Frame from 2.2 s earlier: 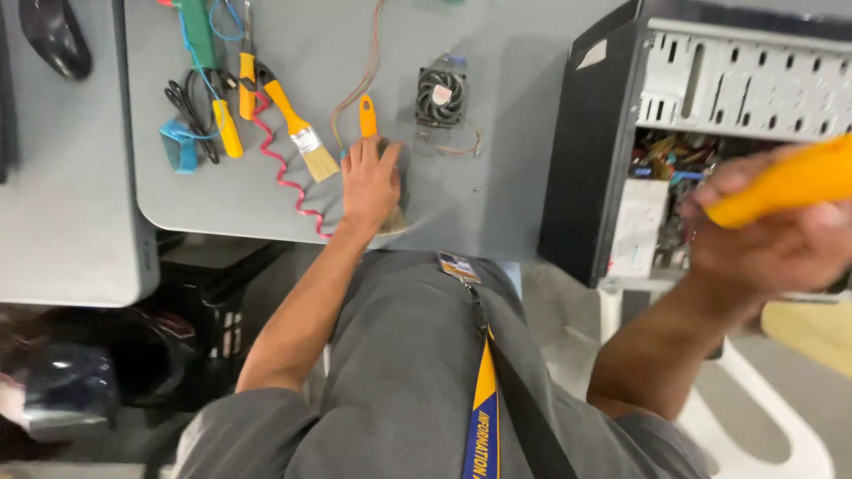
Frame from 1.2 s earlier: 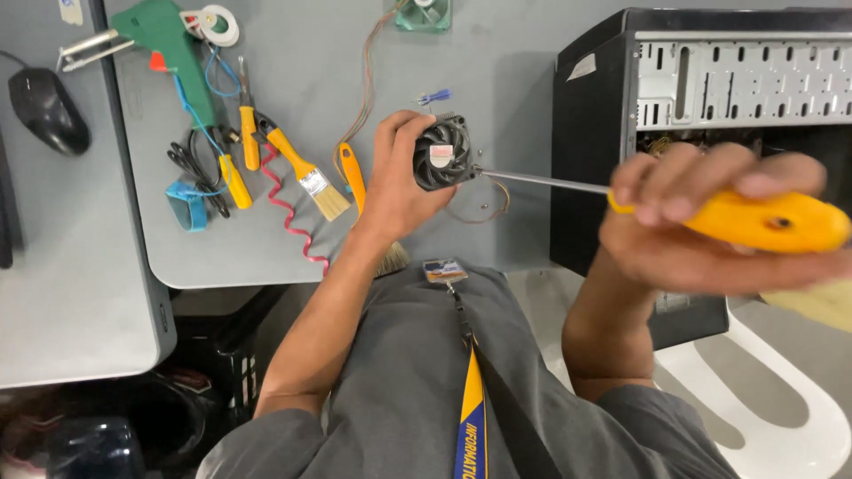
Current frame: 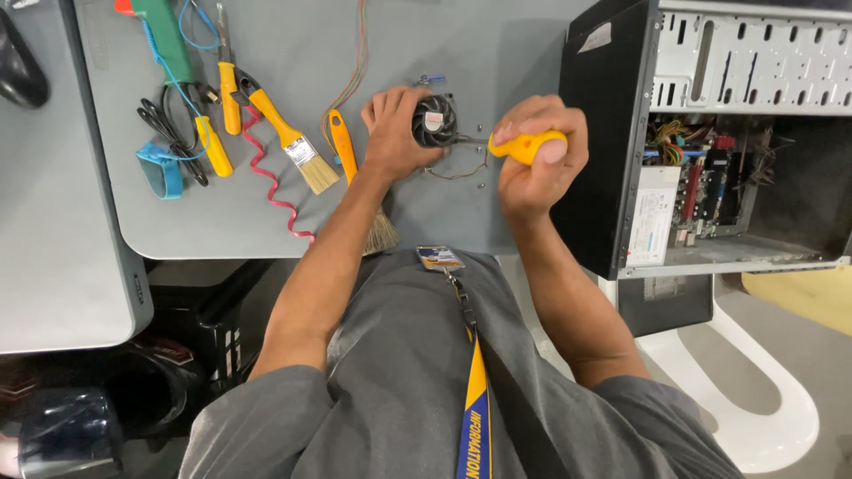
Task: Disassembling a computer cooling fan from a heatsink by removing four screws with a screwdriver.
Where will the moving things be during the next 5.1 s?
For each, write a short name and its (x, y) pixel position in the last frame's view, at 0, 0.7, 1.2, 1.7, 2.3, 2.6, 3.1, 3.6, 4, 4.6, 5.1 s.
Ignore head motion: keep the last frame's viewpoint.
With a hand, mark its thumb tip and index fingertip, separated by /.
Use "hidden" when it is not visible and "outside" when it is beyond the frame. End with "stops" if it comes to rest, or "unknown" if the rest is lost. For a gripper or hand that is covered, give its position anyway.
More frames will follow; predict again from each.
long yellow-handled screwdriver: (513, 145) (505, 137) (497, 131) (493, 142) (502, 144) (500, 136) (485, 147) (464, 143) (543, 142) (792, 248) (551, 154)
black cooling fan with heatsink: (434, 120) (437, 120) (435, 123) (436, 126) (436, 124) (438, 124) (437, 125) (437, 124) (445, 127) (485, 144) (478, 158)
left hand: (445, 156)/(431, 101) (446, 155)/(432, 100) (446, 155)/(430, 99) (445, 155)/(431, 99) (447, 155)/(431, 99) (450, 156)/(433, 100) (447, 156)/(434, 100) (445, 156)/(434, 100) (458, 159)/(442, 104) (502, 176)/(484, 101) (497, 191)/(469, 112)
right hand: (551, 144)/(519, 135) (539, 126)/(540, 133) (551, 126)/(539, 124) (536, 154)/(517, 145) (522, 159)/(522, 138) (516, 145)/(540, 142) (494, 158)/(530, 157) (503, 167)/(509, 173) (563, 163)/(572, 125) outside/(832, 210) (505, 153)/(496, 135)

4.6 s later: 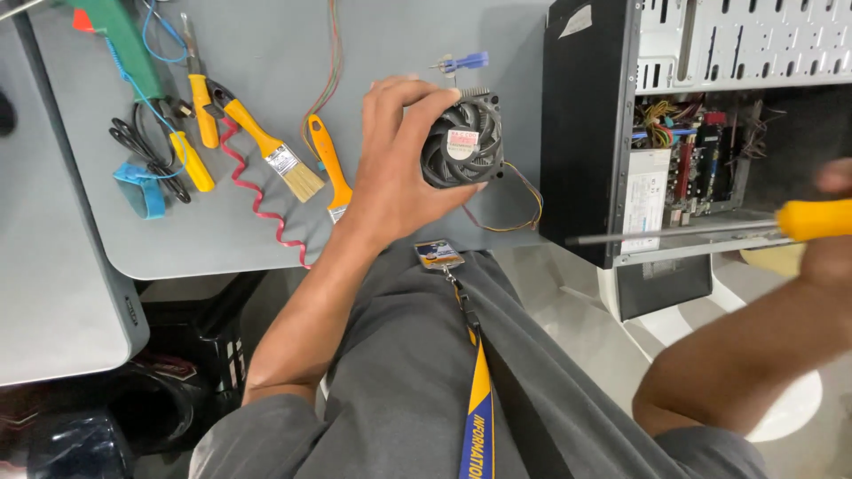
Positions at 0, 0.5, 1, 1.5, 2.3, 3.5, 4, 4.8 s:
long yellow-handled screwdriver: (785, 224) (530, 147) (528, 157) (663, 161) (588, 182) (597, 265) (587, 276) (581, 271)
black cooling fan with heatsink: (462, 141) (455, 158) (455, 169) (411, 113) (426, 98) (428, 101) (432, 100) (436, 116)
left hand: (483, 172)/(456, 97) (478, 189)/(439, 111) (375, 101)/(499, 91) (353, 75)/(416, 67) (373, 58)/(432, 48) (422, 115)/(417, 62) (432, 111)/(432, 64) (450, 110)/(447, 88)
right hand: outside/(825, 181) (483, 150)/(473, 131) (488, 165)/(480, 136) (717, 124)/(684, 128) (607, 203)/(605, 176) (627, 297)/(619, 246) (612, 291)/(591, 305) (604, 283)/(587, 294)

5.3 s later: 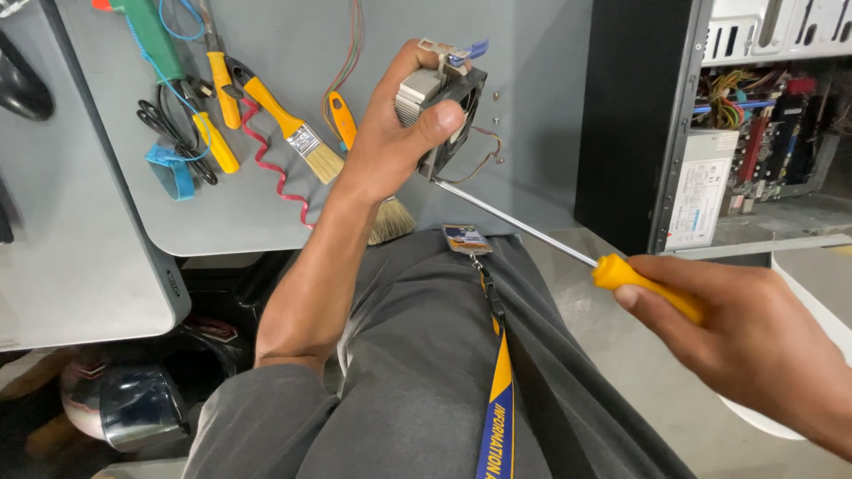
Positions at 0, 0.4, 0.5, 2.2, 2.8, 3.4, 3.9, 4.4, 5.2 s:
long yellow-handled screwdriver: (606, 270) (648, 260) (673, 237) (683, 249) (687, 223) (657, 223) (679, 226) (687, 228) (694, 209)
black cooling fan with heatsink: (443, 114) (429, 104) (427, 97) (459, 125) (477, 132) (480, 131) stops
left hand: (453, 106)/(459, 80) (401, 85)/(423, 51) (386, 81)/(401, 48) (413, 95)/(440, 84) (435, 93)/(469, 82) (431, 90)/(471, 80) (428, 91)/(472, 80) (429, 89)/(474, 80) (431, 82)/(475, 76)
right hand: (631, 297)/(630, 277) (731, 315)/(737, 243) (765, 280)/(783, 222) outside outside outside outside outside outside

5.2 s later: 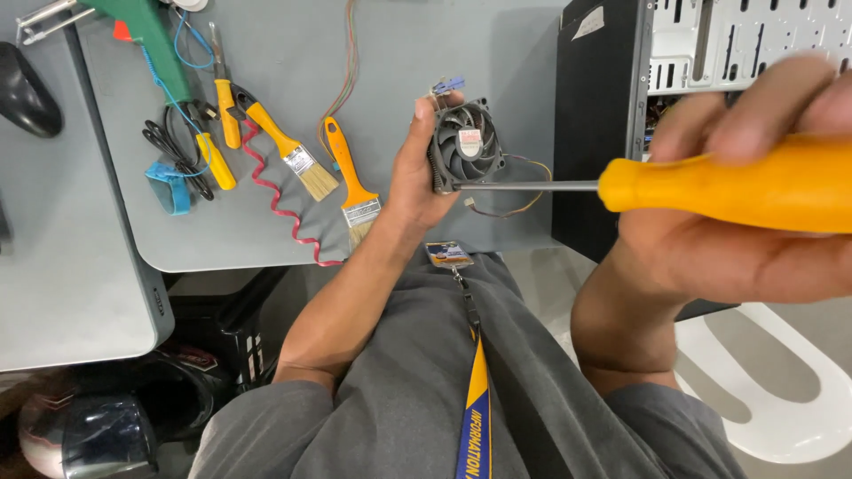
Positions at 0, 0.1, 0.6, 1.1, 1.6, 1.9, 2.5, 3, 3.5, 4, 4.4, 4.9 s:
long yellow-handled screwdriver: (639, 185) (635, 168) (646, 100) (638, 106) (651, 106) (589, 96) (658, 139) (661, 176) (653, 206) (646, 223) (652, 242) (651, 250)
black cooling fan with heatsink: (465, 144) (462, 144) (450, 130) (451, 141) (432, 151) (432, 157) (431, 158) (437, 159) (440, 164) (441, 174) (447, 183) (447, 186)
long dark screw: hidden hidden (461, 164) (461, 171) (490, 152) (487, 142) (459, 119) stops
left hand: (422, 105)/(460, 103) (421, 104)/(458, 101) (416, 90)/(442, 95) (426, 94)/(447, 110) (420, 101)/(423, 124) (416, 108)/(425, 129) (392, 121)/(426, 122) (404, 139)/(412, 121) (421, 158)/(425, 123) (429, 165)/(428, 131) (435, 181)/(427, 146) (435, 184)/(429, 148)
right hand: outside/(819, 130) outside/(803, 91) outside/(758, 28) (826, 72)/(774, 15) (833, 93)/(813, 22) (701, 71)/(663, 35) (849, 117)/(798, 68) outside/(825, 139) outside/(837, 219) outside/(785, 259) outside/(772, 304) outside/(803, 318)

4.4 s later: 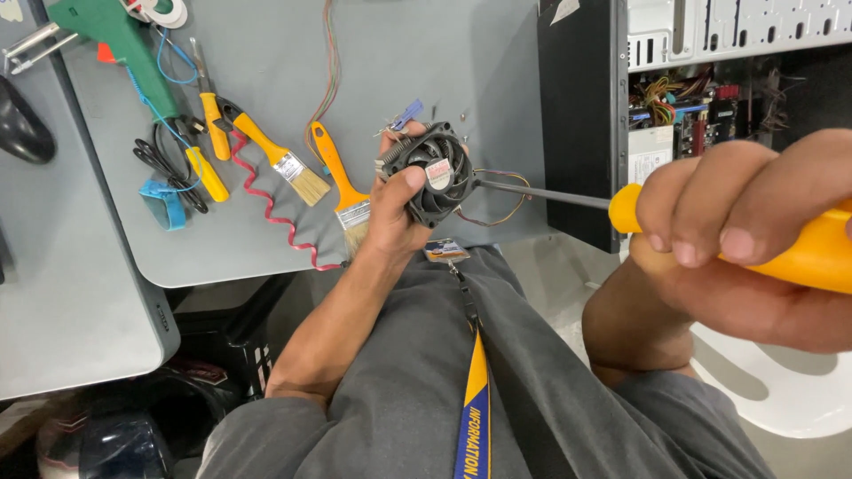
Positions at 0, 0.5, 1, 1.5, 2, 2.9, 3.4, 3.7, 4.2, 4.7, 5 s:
long yellow-handled screwdriver: (628, 210) (626, 217) (654, 206) (588, 226) (561, 243) (555, 247) (552, 252) (549, 251) (548, 243) (574, 230) (556, 218)
black cooling fan with heatsink: (431, 174) (431, 180) (431, 183) (378, 167) (397, 176) (388, 185) (388, 198) (382, 201) (387, 205) (381, 163) (409, 152)
left hand: (419, 173)/(409, 140) (419, 176)/(411, 141) (423, 182)/(420, 141) (371, 182)/(374, 114) (374, 141)/(403, 124) (375, 165)/(409, 122) (373, 185)/(408, 130) (368, 186)/(402, 134) (388, 192)/(413, 146) (356, 110)/(385, 127) (368, 103)/(407, 127)
right hand: outside/(752, 261) outside/(780, 271) outside/(805, 239) (640, 268)/(621, 220) (597, 259)/(566, 251) (584, 267)/(561, 245) (581, 278)/(570, 243) (576, 277)/(566, 242) (573, 269)/(568, 234) (603, 255)/(596, 231) (581, 242)/(565, 226)

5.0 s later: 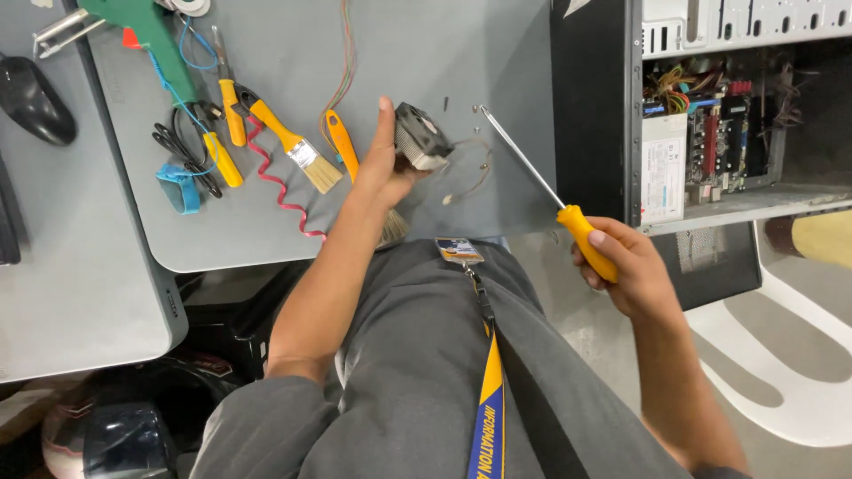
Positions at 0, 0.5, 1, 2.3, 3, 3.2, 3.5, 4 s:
long yellow-handled screwdriver: (564, 210) (551, 222) (565, 192) (619, 194) (611, 180) (606, 186) (607, 178) (592, 184)
black cooling fan with heatsink: (422, 137) (436, 154) (424, 136) (465, 129) (453, 158) stops
left hand: (381, 94)/(417, 121) (446, 141)/(429, 132) (437, 129)/(419, 96) (466, 185)/(457, 130) (478, 161)/(483, 162) (478, 141)/(473, 134) (479, 140)/(495, 113) (409, 127)/(414, 119)
right hand: (590, 233)/(574, 219) (573, 245)/(567, 228) (593, 218)/(590, 191) (650, 223)/(640, 196) (634, 213)/(635, 190) (631, 218)/(632, 196) (626, 212)/(636, 185) (614, 220)/(622, 189)

